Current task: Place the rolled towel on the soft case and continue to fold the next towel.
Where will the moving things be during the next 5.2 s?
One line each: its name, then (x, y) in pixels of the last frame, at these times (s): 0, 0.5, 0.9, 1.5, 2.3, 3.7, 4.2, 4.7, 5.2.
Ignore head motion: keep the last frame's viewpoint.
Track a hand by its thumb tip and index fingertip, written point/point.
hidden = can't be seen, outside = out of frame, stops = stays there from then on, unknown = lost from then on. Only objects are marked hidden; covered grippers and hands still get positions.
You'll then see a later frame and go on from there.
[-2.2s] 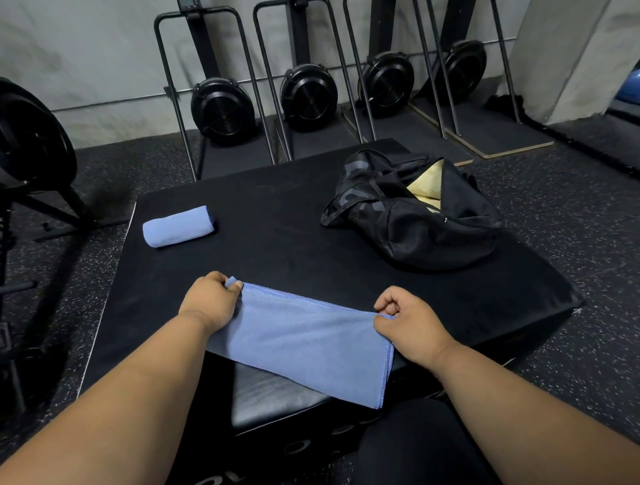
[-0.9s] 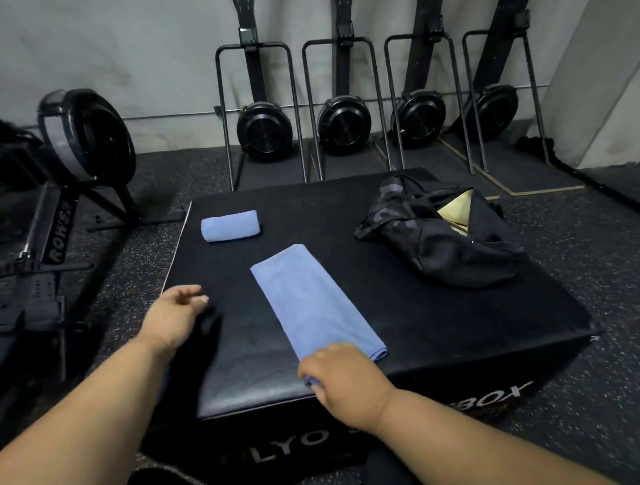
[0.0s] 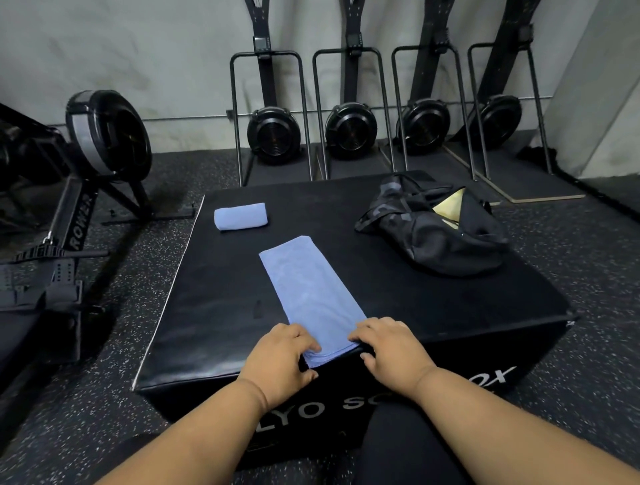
blue microfiber towel: (312, 298) (310, 298) (300, 306) (298, 301) (295, 305) (286, 305) (284, 307) (281, 303) (275, 310)
left hand: (315, 377)/(318, 350) (278, 357)/(283, 354) (267, 370)/(269, 364) (268, 343)/(260, 353) (278, 349)/(277, 354) (277, 358)/(279, 347) (272, 336)/(270, 341) (266, 342)/(269, 332) (268, 344)/(266, 332)
right hand: (363, 354)/(348, 336) (361, 351)/(349, 350) (339, 368)/(329, 359) (327, 339)/(333, 350) (315, 360)/(318, 356) (302, 331)/(318, 346) (304, 335)/(305, 334) (301, 328)/(301, 313) (299, 323)/(312, 336)

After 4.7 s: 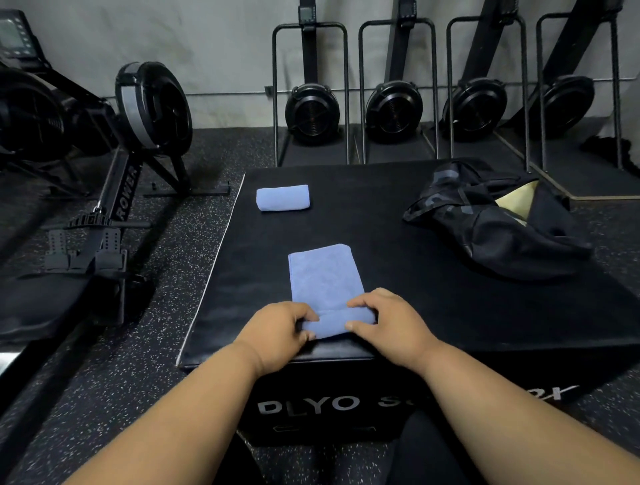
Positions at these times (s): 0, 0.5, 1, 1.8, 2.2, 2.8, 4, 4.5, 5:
blue microfiber towel: (328, 294) (322, 301) (317, 308) (317, 306) (318, 298) (323, 295) (319, 290) (317, 260) (336, 204)
left hand: (310, 332)/(313, 323) (314, 336)/(312, 323) (303, 323)/(297, 333) (297, 314)/(295, 317) (298, 314)/(300, 298) (305, 284)/(301, 283) (296, 289)/(293, 276) (291, 279)/(284, 255) (273, 260)/(266, 254)
right hand: (349, 323)/(348, 306) (345, 316)/(358, 331) (344, 326)/(343, 318) (339, 308)/(345, 318) (337, 284)/(350, 301) (341, 273)/(357, 298) (339, 287)/(354, 296) (334, 263)/(342, 258) (350, 205)/(356, 200)

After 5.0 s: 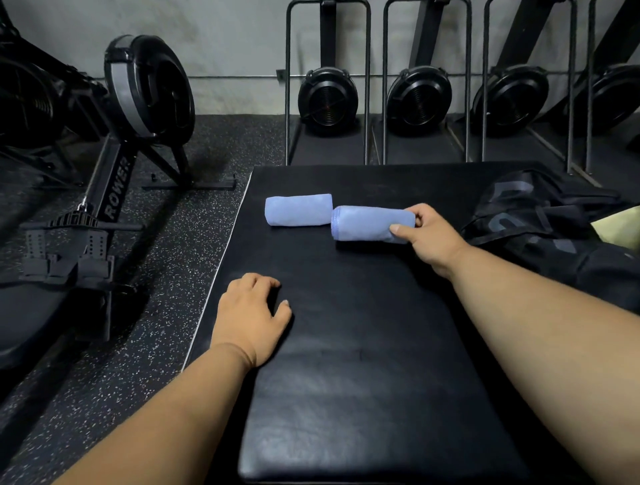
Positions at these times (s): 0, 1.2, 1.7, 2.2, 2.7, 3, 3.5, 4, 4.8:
blue microfiber towel: (372, 224) (368, 202) (364, 209) (356, 212) (310, 209) (298, 208) stops
rolled blue towel: (298, 210) (298, 210) (298, 210) (307, 207) (268, 201) (267, 201) (269, 204) (269, 206) (263, 222)
left hand: (286, 304)/(277, 290) (282, 301)/(276, 287) (284, 282)/(277, 266) (288, 226)/(290, 198) (275, 212)/(253, 217) (278, 208)/(253, 219) (274, 219)/(255, 214) (268, 219)/(257, 215) (258, 200)/(250, 208)
right hand: (392, 228)/(399, 220) (384, 206)/(390, 202) (365, 217)/(381, 222) (359, 222)/(375, 225) (310, 215)/(326, 219) (292, 208)/(315, 217) (309, 217)/(318, 212) (311, 217)/(314, 207) (308, 219)/(310, 208)

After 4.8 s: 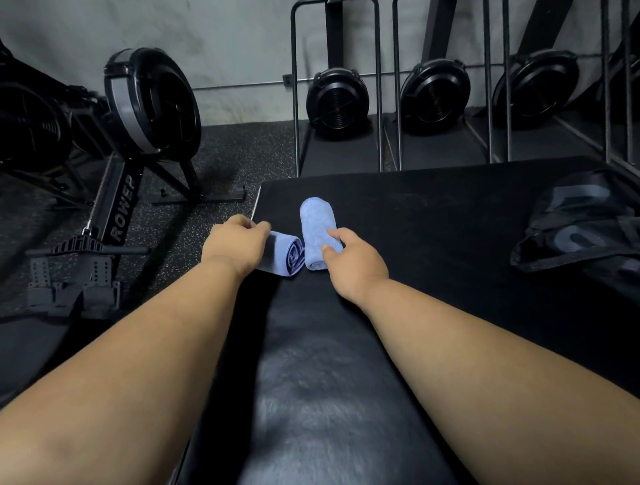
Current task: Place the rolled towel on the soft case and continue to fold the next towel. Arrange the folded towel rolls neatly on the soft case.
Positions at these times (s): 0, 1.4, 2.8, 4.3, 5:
rolled blue towel: (275, 252) (285, 223) (283, 236) stops
left hand: (268, 224)/(259, 233) (292, 237)/(276, 225) unknown

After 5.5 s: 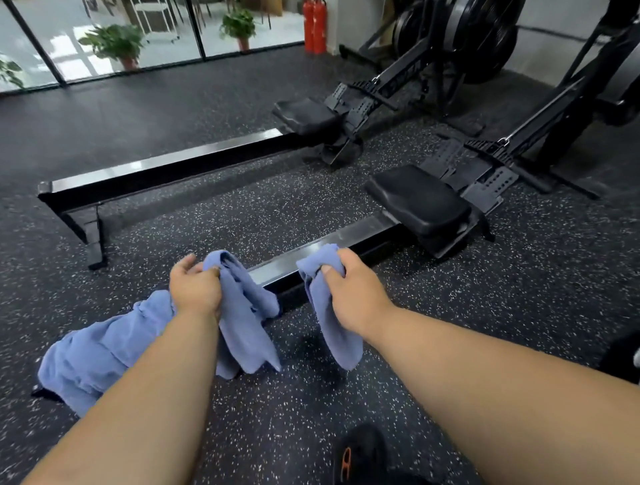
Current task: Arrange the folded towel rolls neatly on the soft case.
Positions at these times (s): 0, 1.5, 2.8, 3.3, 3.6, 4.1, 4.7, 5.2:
blue microfiber towel: (328, 305) outside hidden hidden hidden hidden hidden hidden
left hand: (216, 266)/(195, 256) outside outside unknown

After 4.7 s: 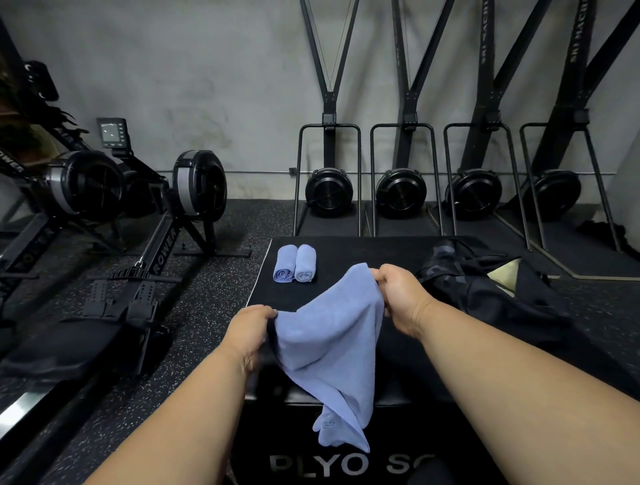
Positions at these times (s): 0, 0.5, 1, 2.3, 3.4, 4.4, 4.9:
blue microfiber towel: (335, 345) (329, 348) (329, 347) (326, 338) (318, 335) (322, 333) (322, 339)
left hand: (277, 315)/(267, 316) (275, 299)/(276, 281) (267, 282)/(256, 255) (221, 247)/(217, 263) (268, 288)/(265, 297) (262, 363)/(255, 372) (265, 379)/(256, 381)
right hand: (377, 284)/(388, 282) (394, 283)/(381, 268) (391, 265)/(405, 246) (446, 237)/(437, 216) (367, 301)/(364, 293) (372, 363)/(383, 361) (377, 388)/(385, 380)

